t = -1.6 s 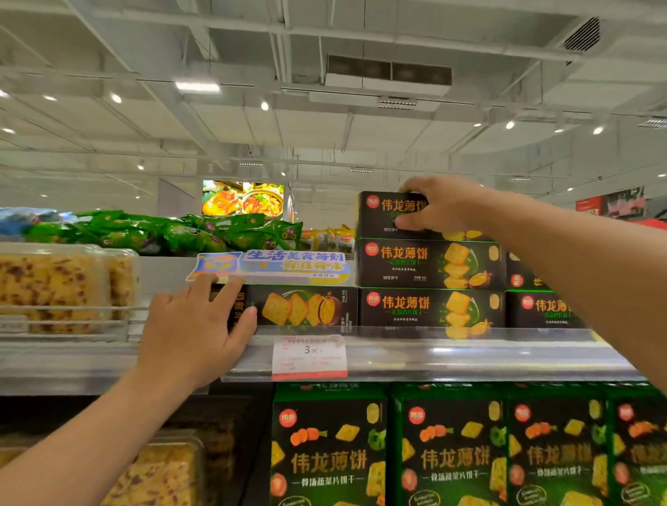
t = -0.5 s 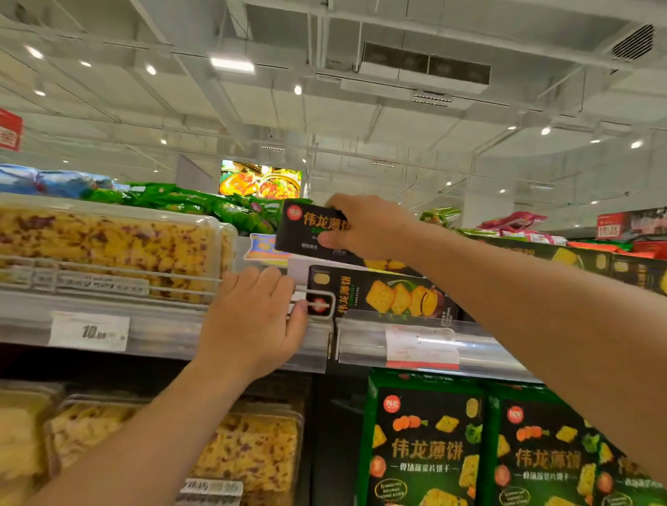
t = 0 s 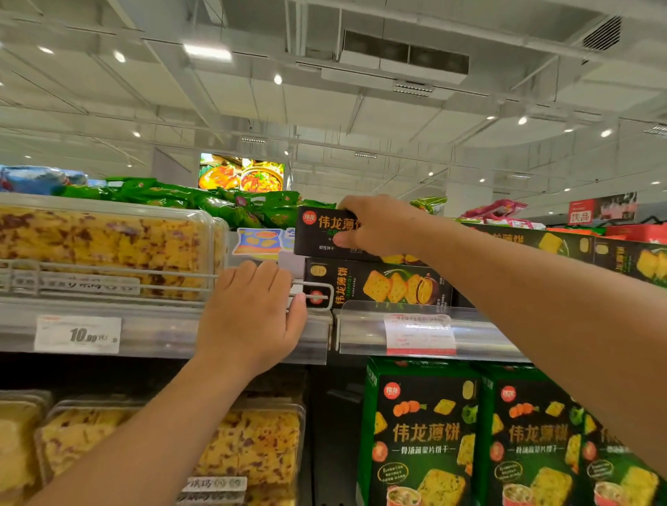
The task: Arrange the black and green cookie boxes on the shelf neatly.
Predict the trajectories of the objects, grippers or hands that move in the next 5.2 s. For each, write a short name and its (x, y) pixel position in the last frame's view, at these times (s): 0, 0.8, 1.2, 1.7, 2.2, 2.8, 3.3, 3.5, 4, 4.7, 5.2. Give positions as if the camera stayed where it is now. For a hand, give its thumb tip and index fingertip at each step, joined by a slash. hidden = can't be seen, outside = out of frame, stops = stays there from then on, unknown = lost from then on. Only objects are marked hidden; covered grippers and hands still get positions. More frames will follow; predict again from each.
left hand: (299, 296)/(281, 297) (298, 298)/(280, 296) (296, 294)/(281, 279) outside outside outside outside outside outside outside outside
right hand: (331, 237)/(339, 217) (343, 238)/(355, 216) (384, 247)/(386, 205) outside unknown

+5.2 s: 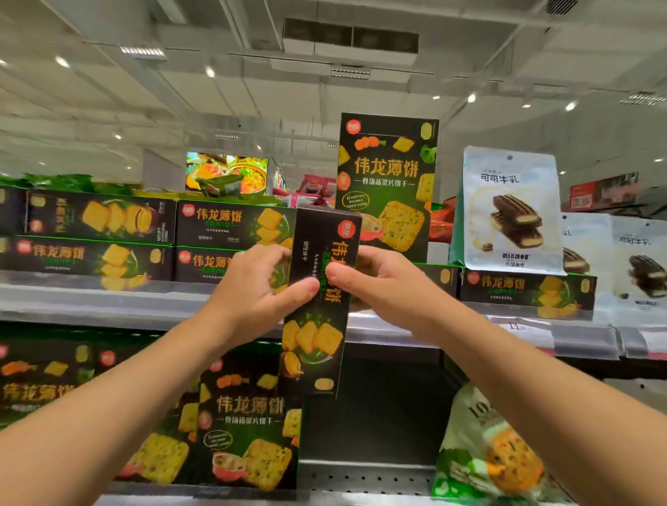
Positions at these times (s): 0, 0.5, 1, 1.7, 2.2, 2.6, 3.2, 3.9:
slim black cracker box: (320, 303) (291, 307) (289, 294) (288, 295) (287, 313) (290, 319) stops
large black and green cracker box: (387, 186) (387, 186) (387, 188) (397, 174) (428, 339) (374, 414) (355, 423) (351, 424)
left hand: (315, 276)/(312, 268) (280, 268)/(290, 264) (276, 254)/(281, 262) (277, 255)/(275, 272) (278, 276)/(285, 266) (278, 291)/(280, 283) stops
right hand: (325, 267)/(321, 263) (390, 150)/(390, 140) (356, 157)/(370, 109) (373, 147)/(387, 83) (422, 323)/(422, 233) (372, 432)/(384, 357) (342, 364)/(348, 343) (333, 364)/(338, 343)

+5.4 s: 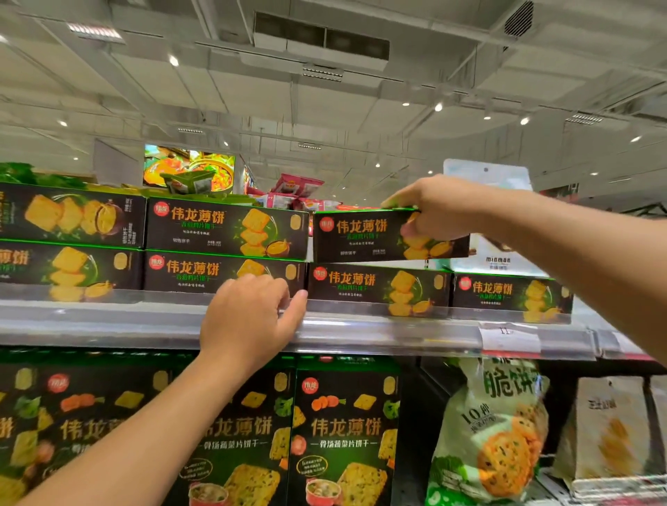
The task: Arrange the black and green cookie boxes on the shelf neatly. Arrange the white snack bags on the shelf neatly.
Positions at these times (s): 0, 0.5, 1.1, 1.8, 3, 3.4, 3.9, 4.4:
slim black cracker box: (390, 235) (382, 242) (380, 242) (354, 242) stops
white chocolate biscuit bag: (492, 217) (492, 217) hidden hidden (439, 247) (480, 211) (578, 219) (645, 232)
left hand: (304, 291)/(280, 317) (302, 292)/(278, 318) (303, 291)/(278, 318) (329, 296)/(310, 312) (449, 304)/(428, 321) (452, 307)/(432, 324) (582, 256)/(544, 238) (661, 250)/(643, 255)
right hand: (401, 226)/(376, 204) (391, 234)/(375, 221) (389, 234)/(372, 224) (476, 218)/(466, 201) (475, 259)/(483, 254) (517, 227)/(524, 234) (620, 245)/(623, 253) outside

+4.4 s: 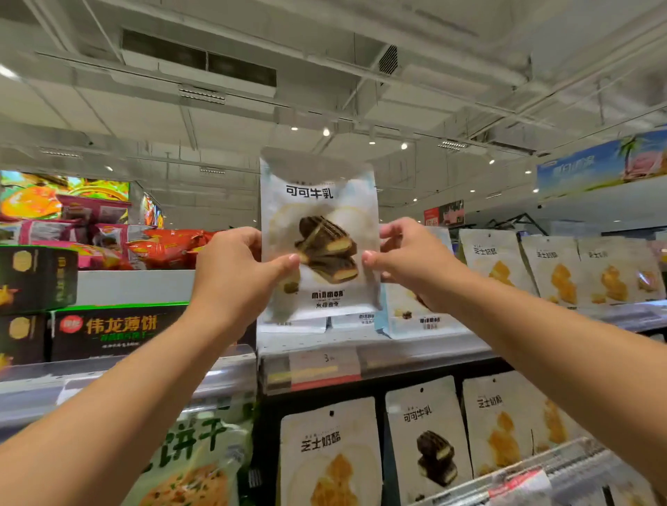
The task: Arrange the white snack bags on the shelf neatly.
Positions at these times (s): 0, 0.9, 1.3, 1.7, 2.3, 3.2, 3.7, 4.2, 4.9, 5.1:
white chocolate biscuit bag: (320, 238) (332, 281) stops
white cheese biscuit bag: (331, 459) (331, 459) (331, 459) (331, 459) (331, 459) (361, 461) outside outside outside outside
left hand: (302, 257)/(283, 264) (312, 298)/(295, 276) (316, 300)/(281, 253) (306, 354)/(301, 337) (323, 459)/(289, 413) (339, 436)/(343, 436) outside/(536, 502) outside outside outside/(651, 385)
right hand: (360, 257)/(373, 243) (347, 228)/(350, 220) (345, 233)/(343, 216) (367, 332)/(355, 309) (360, 363)/(355, 331) (385, 436)/(380, 404) (602, 490)/(604, 481) outside outside outside

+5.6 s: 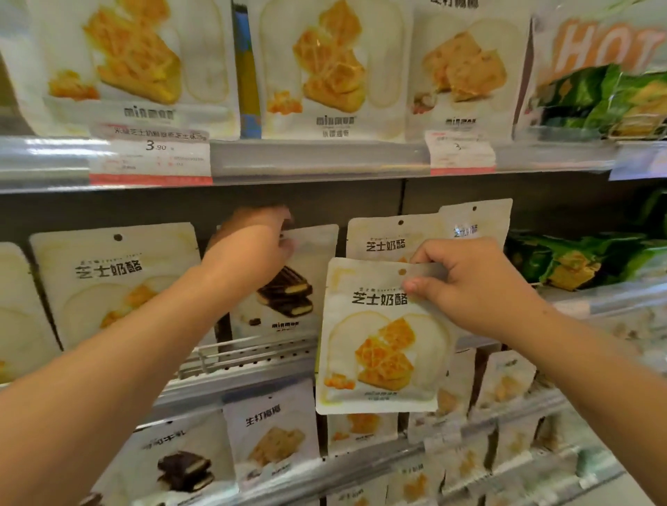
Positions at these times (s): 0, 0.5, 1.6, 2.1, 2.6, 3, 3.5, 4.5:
white cheese biscuit bag: (384, 338) (425, 314) (270, 273) (270, 273) (271, 289) (255, 292) (198, 321) hidden
white chocolate biscuit bag: (283, 284) (271, 263) (26, 468) (68, 452) (77, 447) (101, 448) outside outside
left hand: (295, 239)/(287, 211) (273, 185)/(261, 182) (31, 353)/outside (70, 351)/(40, 372) (83, 350)/(53, 374) (100, 349)/(68, 373) outside outside
right hand: (397, 283)/(408, 282) (437, 249)/(443, 244) (292, 208)/(290, 194) (290, 215)/(286, 203) (281, 236)/(287, 234) (249, 253)/(240, 207) outside unknown

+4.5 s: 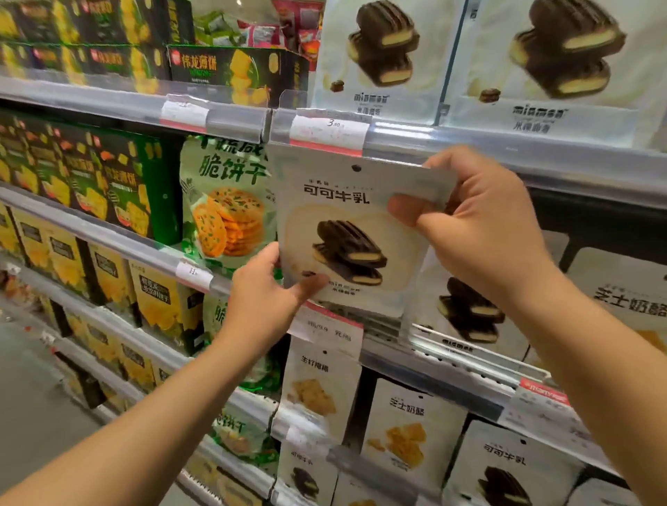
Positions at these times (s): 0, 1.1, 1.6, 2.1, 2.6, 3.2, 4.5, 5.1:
white chocolate biscuit bag: (352, 234) (353, 254) (361, 246) (361, 246) (361, 246) (361, 246) hidden hidden
white coconut biscuit bag: (318, 388) (318, 388) (318, 388) (318, 388) (320, 392) (294, 413) hidden outside
left hand: (329, 276)/(312, 253) (315, 274)/(320, 274) (275, 289)/(286, 277) (280, 391)/(288, 354) (294, 377)/(300, 352) (282, 384)/(278, 385) outside outside
right hand: (391, 202)/(405, 187) (371, 219)/(390, 209) (325, 296)/(337, 282) (326, 314)/(341, 296) (327, 314)/(342, 293) (329, 373)/(352, 349) unknown

